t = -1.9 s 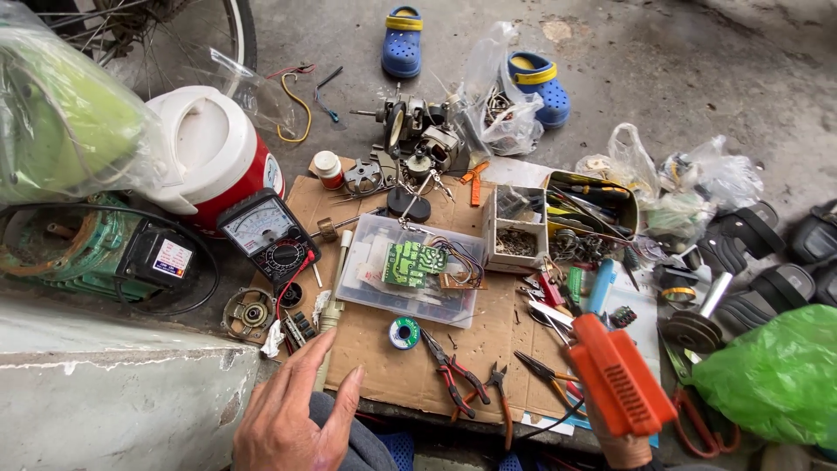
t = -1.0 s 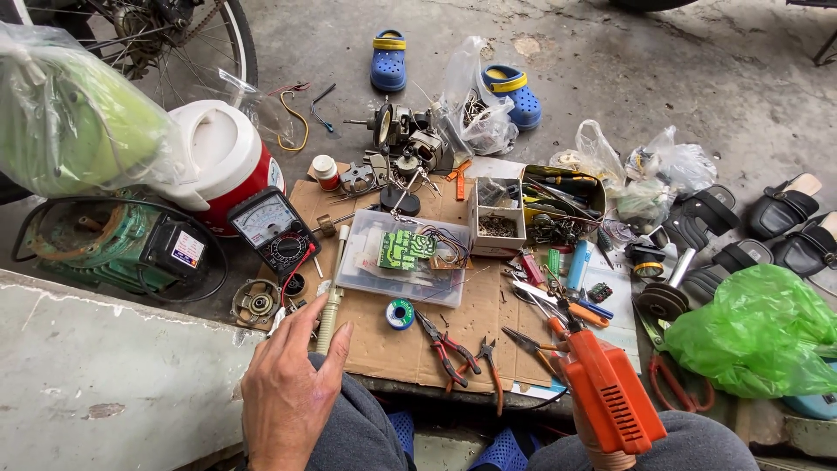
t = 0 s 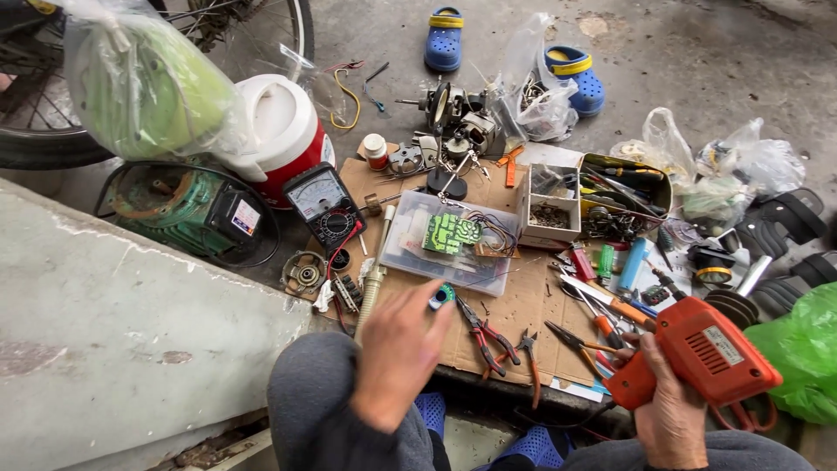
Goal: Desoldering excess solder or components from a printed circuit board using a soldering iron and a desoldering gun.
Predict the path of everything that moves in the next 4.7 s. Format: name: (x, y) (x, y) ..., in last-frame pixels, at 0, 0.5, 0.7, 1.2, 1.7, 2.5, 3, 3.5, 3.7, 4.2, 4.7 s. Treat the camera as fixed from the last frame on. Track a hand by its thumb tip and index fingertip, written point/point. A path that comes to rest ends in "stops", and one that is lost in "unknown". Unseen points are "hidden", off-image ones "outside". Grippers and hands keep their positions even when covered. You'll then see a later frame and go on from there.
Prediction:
orange soldering gun: (702, 353) (708, 314) (692, 319) (678, 312) (654, 290) (654, 294) (649, 299) stops
left hand: (446, 304)/(436, 275) (482, 359)/(492, 337) (439, 300)/(447, 286) (421, 260)/(425, 210) (440, 256)/(438, 227) (419, 224)/(434, 247) stops
right hand: (650, 342)/(660, 325) (649, 321)/(657, 292) (632, 327)/(643, 301) (627, 316)/(642, 295) (601, 295)/(617, 276) (599, 299)/(613, 282) (598, 304)/(612, 288) stops

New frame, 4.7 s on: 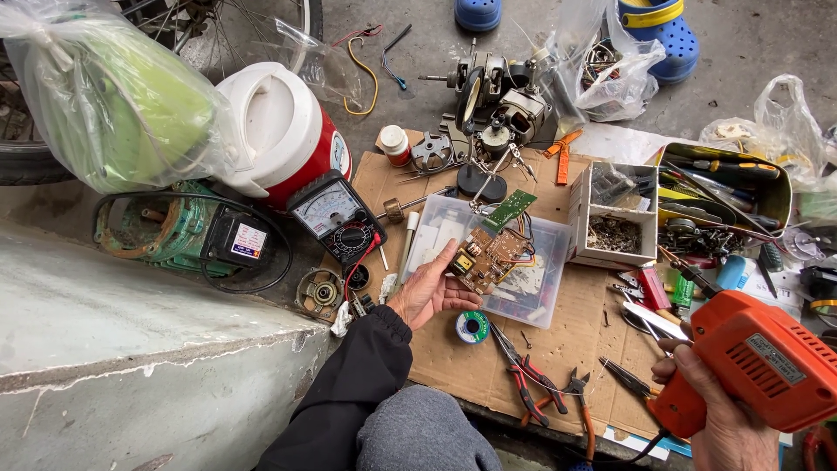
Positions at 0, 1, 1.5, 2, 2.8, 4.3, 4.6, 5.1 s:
orange soldering gun: (760, 361) (759, 358) (760, 359) (762, 358) (752, 359) (738, 352) stops
green circuit board with wires: (488, 258) (495, 256) (502, 256) (502, 244) (500, 249) (506, 241) (504, 242) (498, 247)
left hand: (451, 243)/(474, 264) (461, 243)/(479, 266) (474, 250)/(486, 273) (498, 274)/(478, 224) (487, 282)/(480, 224) (482, 245)/(481, 254) (478, 241)/(481, 253) (476, 239)/(478, 253)
right hand: (685, 359)/(710, 333) (686, 355)/(705, 333) (685, 356)/(705, 337) (686, 358)/(708, 332) (683, 362)/(703, 334) (667, 357)/(688, 326) stops

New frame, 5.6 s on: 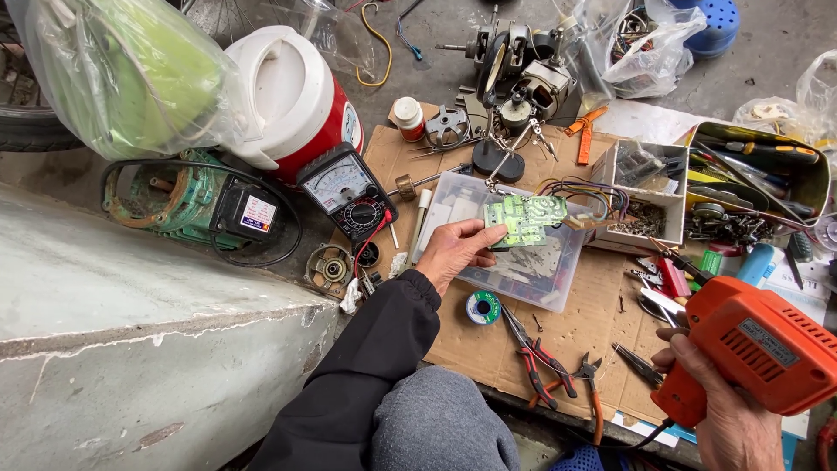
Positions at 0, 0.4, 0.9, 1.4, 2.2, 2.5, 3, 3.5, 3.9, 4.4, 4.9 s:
orange soldering gun: (756, 345) (758, 345) (759, 345) (747, 348) (716, 374) (618, 372) (584, 331) (595, 337) stops
green circuit board with wires: (522, 218) (518, 223) (509, 235) (513, 243) (523, 250) stops
beige desoldering pump: (416, 235) (416, 235) (416, 235) (416, 235) (416, 235) (416, 235) (365, 414) (583, 459) outside outside outside
left hand: (501, 233)/(499, 239) (496, 239)/(493, 239) (491, 250)/(484, 255) (496, 256)/(490, 253) (403, 328)/(386, 307) (410, 314)/(392, 307) (368, 373)/(348, 335) (483, 370)/(492, 327) (542, 371)/(588, 363) (447, 294)/(479, 276) (481, 290)/(501, 289)
right hand: (681, 347)/(703, 316) (684, 349)/(705, 316) (684, 348)/(703, 316) (677, 347)/(700, 316) (659, 380)/(698, 340) (638, 383)/(655, 344) (610, 361)/(618, 329) (669, 364)/(677, 337) outside/(710, 437) outside/(612, 467) outside/(621, 434)

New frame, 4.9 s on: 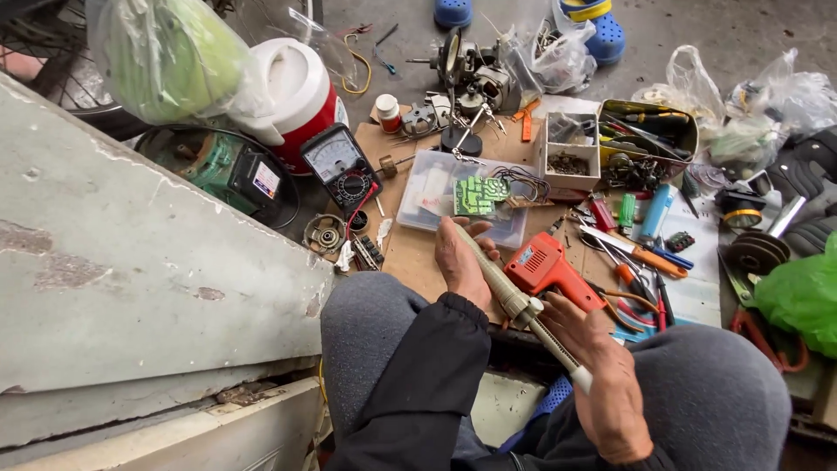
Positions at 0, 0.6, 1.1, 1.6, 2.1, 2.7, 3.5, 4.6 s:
beige desoldering pump: (523, 307) (528, 310) (533, 310) (518, 306) (493, 290) (497, 288) (504, 294) (225, 199)
left hand: (443, 222)/(459, 222) (470, 222)/(481, 220) (477, 219)/(490, 221) (438, 218)/(461, 216) (406, 208)/(417, 198) (414, 212)/(420, 210) (451, 293)/(441, 237) (255, 184)/(245, 171)
right hand: (606, 317)/(554, 300) (581, 293)/(530, 291) (570, 287)/(536, 294) (528, 293)/(525, 296) (491, 272)/(490, 274) (490, 289)/(492, 286) (512, 288)/(501, 277) (536, 278)/(561, 240)

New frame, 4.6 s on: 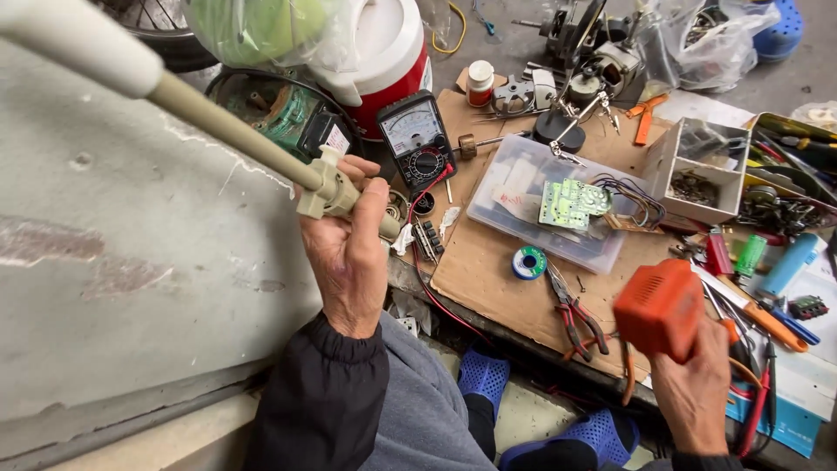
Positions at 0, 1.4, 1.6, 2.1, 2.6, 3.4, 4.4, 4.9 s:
orange soldering gun: (659, 309) (661, 284) (679, 276) (656, 303) (666, 314) (647, 316) (650, 303) (646, 297)
beige desoldering pump: (327, 186) (395, 123) (499, 109) (532, 145) (524, 156) (508, 160) (526, 161) (526, 161)
left hand: (380, 191)/(370, 172) (433, 122)/(430, 95) (541, 118)/(526, 94) (563, 129)/(554, 127) (552, 135)/(544, 137) (538, 141)/(527, 142) (562, 146)/(547, 148) (560, 146)/(545, 148)
right hand: (645, 338)/(686, 300) (610, 300)/(618, 284) (628, 290)/(629, 285) (613, 313)/(621, 305) (619, 319)/(658, 290) (605, 325)/(631, 294) (605, 310)/(631, 283) (601, 304)/(626, 276)

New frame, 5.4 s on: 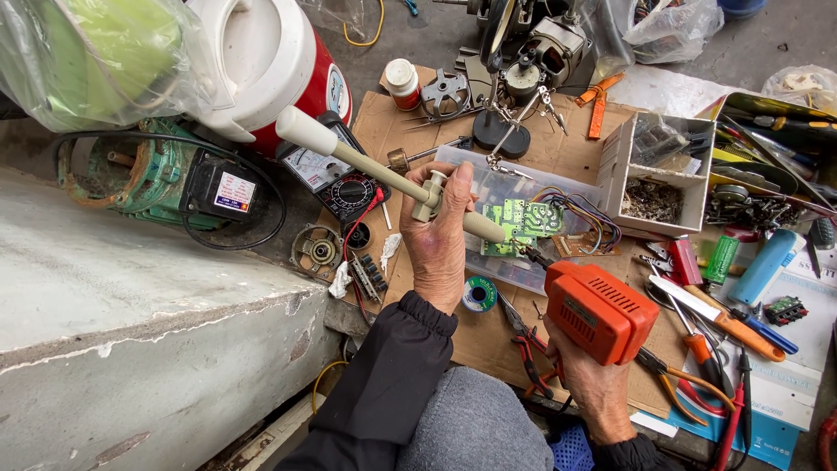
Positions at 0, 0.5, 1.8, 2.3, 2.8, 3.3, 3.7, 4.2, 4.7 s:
beige desoldering pump: (430, 198) (417, 198) stops
left hand: (467, 179)/(453, 177) (453, 174)/(442, 174) stops
right hand: (553, 323)/(576, 288) (555, 328)/(570, 301) (553, 327)/(571, 299) (554, 326)/(579, 291) (553, 324)/(557, 316) (551, 323)/(558, 304) (549, 324)/(558, 306) (550, 322)/(554, 307) (550, 322)/(578, 288)

